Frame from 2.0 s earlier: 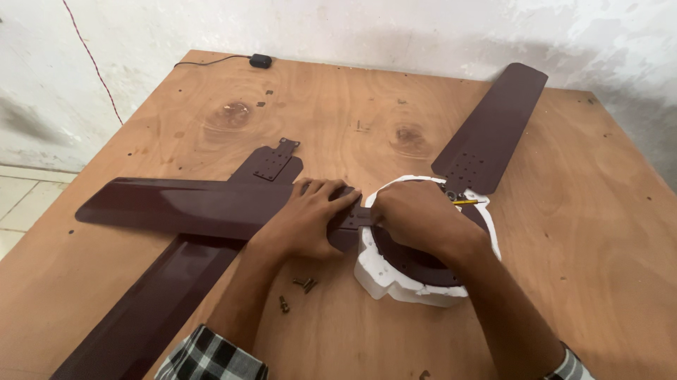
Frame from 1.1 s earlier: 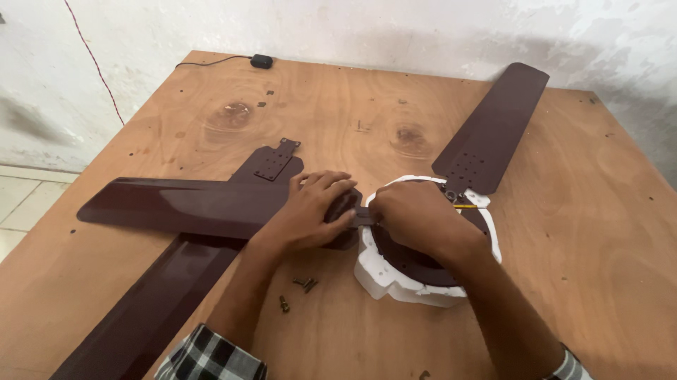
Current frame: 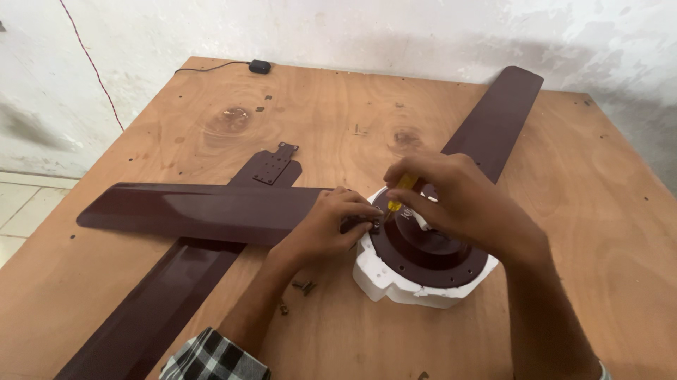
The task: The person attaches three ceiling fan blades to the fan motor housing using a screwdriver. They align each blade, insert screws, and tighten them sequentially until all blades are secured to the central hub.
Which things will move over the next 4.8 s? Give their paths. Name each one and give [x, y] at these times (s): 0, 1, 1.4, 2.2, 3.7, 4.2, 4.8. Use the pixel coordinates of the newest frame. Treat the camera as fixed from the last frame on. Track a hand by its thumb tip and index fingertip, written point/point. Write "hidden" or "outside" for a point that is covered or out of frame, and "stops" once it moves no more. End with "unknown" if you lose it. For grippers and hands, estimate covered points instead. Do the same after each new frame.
left hand: [370, 228]/[380, 220] [371, 231]/[375, 224] [373, 230]/[379, 220] [380, 229]/[386, 214] [380, 221]/[382, 210] [385, 232]/[387, 217] [387, 228]/[391, 213]
right hand: [388, 195]/[390, 179] [395, 202]/[384, 187] [397, 195]/[388, 176] [393, 189]/[398, 178] [391, 190]/[385, 174] [373, 178]/[414, 204] [393, 194]/[410, 191]

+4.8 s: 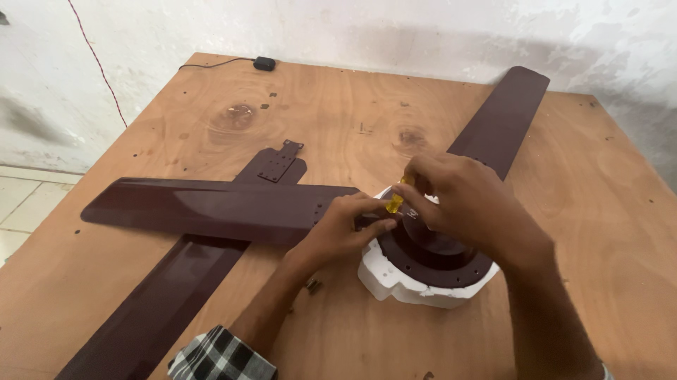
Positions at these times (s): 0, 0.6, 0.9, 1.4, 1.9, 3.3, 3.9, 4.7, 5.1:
yellow-handled screwdriver: [394, 204] [388, 201] [391, 203] [389, 203] [393, 204] [386, 204] [387, 207] [407, 183] [400, 188]
left hand: [391, 226]/[395, 211] [386, 218]/[387, 209] [386, 220]/[393, 211] [387, 220]/[386, 209] [386, 218]/[390, 210] [386, 217]/[390, 210] [384, 219]/[393, 208] [367, 203]/[370, 195] [372, 214]/[381, 205]
right hand: [398, 192]/[415, 189] [400, 192]/[390, 171] [397, 188]/[403, 181] [390, 192]/[400, 185] [391, 173]/[419, 192] [380, 191]/[406, 193] [382, 183]/[411, 204] [412, 174]/[418, 167] [406, 180]/[409, 172]

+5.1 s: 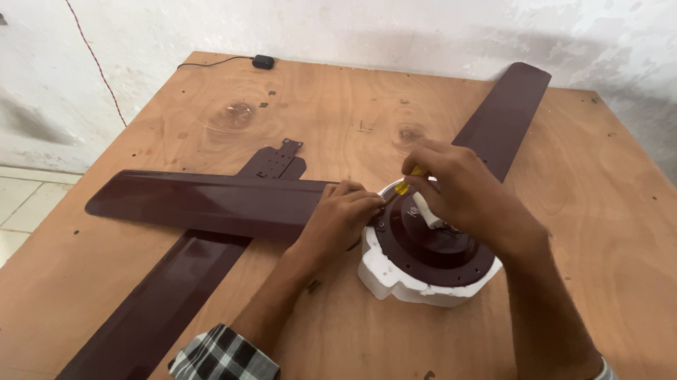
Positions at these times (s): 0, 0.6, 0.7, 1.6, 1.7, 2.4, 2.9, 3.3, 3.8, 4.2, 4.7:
yellow-handled screwdriver: [402, 188] [400, 188] [401, 188] [399, 188] [399, 187] [385, 187] [389, 188] [389, 190] [389, 190] [392, 188] [399, 185]
left hand: [374, 214]/[383, 204] [377, 213]/[383, 202] [378, 213]/[382, 202] [377, 213]/[382, 203] [377, 213]/[381, 203] [381, 205]/[384, 196] [383, 206]/[387, 198] [382, 207]/[386, 199] [381, 207]/[386, 199] [381, 204]/[390, 194] [400, 196]/[398, 180]
right hand: [408, 180]/[411, 172] [403, 183]/[408, 171] [404, 180]/[409, 171] [401, 177]/[408, 168] [402, 176]/[409, 168] [399, 162]/[410, 141] [508, 253]/[512, 238] [518, 282]/[515, 264] [444, 244]/[424, 217] [411, 184]/[388, 171] [393, 153]/[402, 140]

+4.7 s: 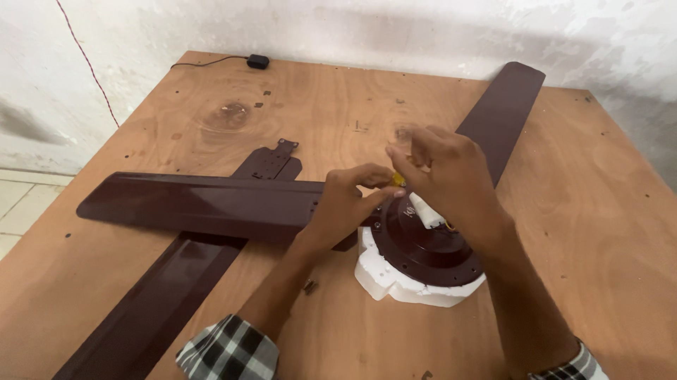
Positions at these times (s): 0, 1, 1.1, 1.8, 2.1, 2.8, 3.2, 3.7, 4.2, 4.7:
left hand: [397, 192]/[395, 177] [391, 192]/[393, 183] [389, 188]/[395, 175] [392, 191]/[395, 175] [385, 185]/[394, 176] [392, 187]/[393, 170] [386, 192]/[397, 179] [391, 188]/[387, 173] stops
right hand: [390, 150]/[399, 137] [385, 162]/[381, 155] [387, 157]/[373, 142] [385, 167]/[391, 161] [384, 160]/[370, 141] [388, 162]/[376, 156] [380, 172]/[391, 170] [383, 160]/[380, 157] [387, 162]/[377, 161] [385, 163]/[375, 151]

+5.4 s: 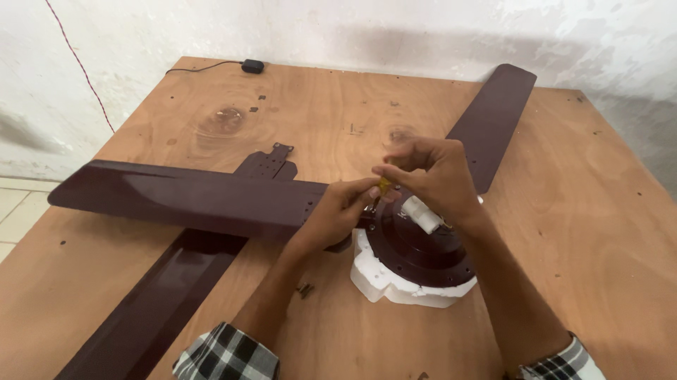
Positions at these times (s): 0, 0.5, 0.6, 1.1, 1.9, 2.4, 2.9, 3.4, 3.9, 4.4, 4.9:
left hand: [377, 190]/[391, 188] [388, 193]/[394, 182] [385, 190]/[394, 180] [380, 191]/[387, 176] [387, 190]/[394, 183] [392, 199]/[396, 183] [390, 208]/[393, 203] [390, 209]/[393, 198] [386, 206]/[389, 193] [386, 212]/[389, 205] [393, 213]/[390, 202]
right hand: [383, 169]/[389, 164] [389, 162]/[368, 149] [396, 159]/[371, 143] [384, 160]/[380, 155] [384, 167]/[369, 164] [394, 158]/[379, 150] [391, 171]/[375, 163] [393, 172]/[373, 164] [388, 181]/[383, 174] [392, 175]/[371, 171] [385, 188]/[377, 180]

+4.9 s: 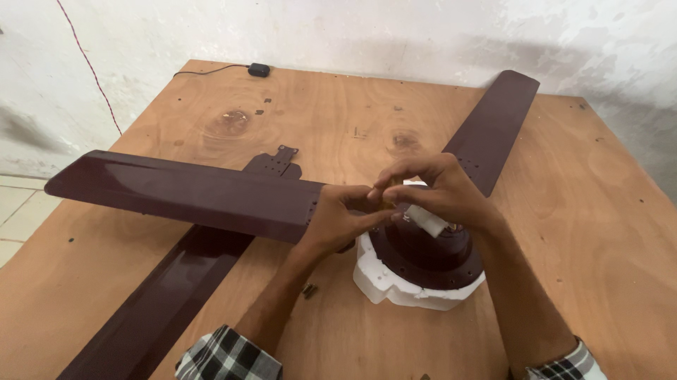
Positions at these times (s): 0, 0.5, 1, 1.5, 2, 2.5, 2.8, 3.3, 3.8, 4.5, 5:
yellow-handled screwdriver: [388, 201] [391, 196] [392, 190] [385, 199] [391, 189] [388, 194] [386, 195] [402, 188] [398, 191] [389, 197] [390, 191]
left hand: [395, 217]/[391, 207] [392, 212]/[399, 209] [391, 209]/[389, 198] [388, 215]/[390, 203] [387, 210]/[392, 199] [388, 208]/[394, 198] [392, 208]/[391, 197] [394, 206]/[407, 206] [392, 211]/[390, 198] [389, 210]/[392, 198] [385, 205]/[388, 189]
right hand: [387, 193]/[380, 185] [398, 184]/[375, 178] [388, 194]/[387, 187] [390, 190]/[378, 179] [380, 196]/[396, 186] [395, 186]/[374, 177] [389, 184]/[376, 181] [384, 184]/[407, 183] [378, 188]/[390, 182] [387, 189]/[375, 188] [387, 175]/[376, 171]

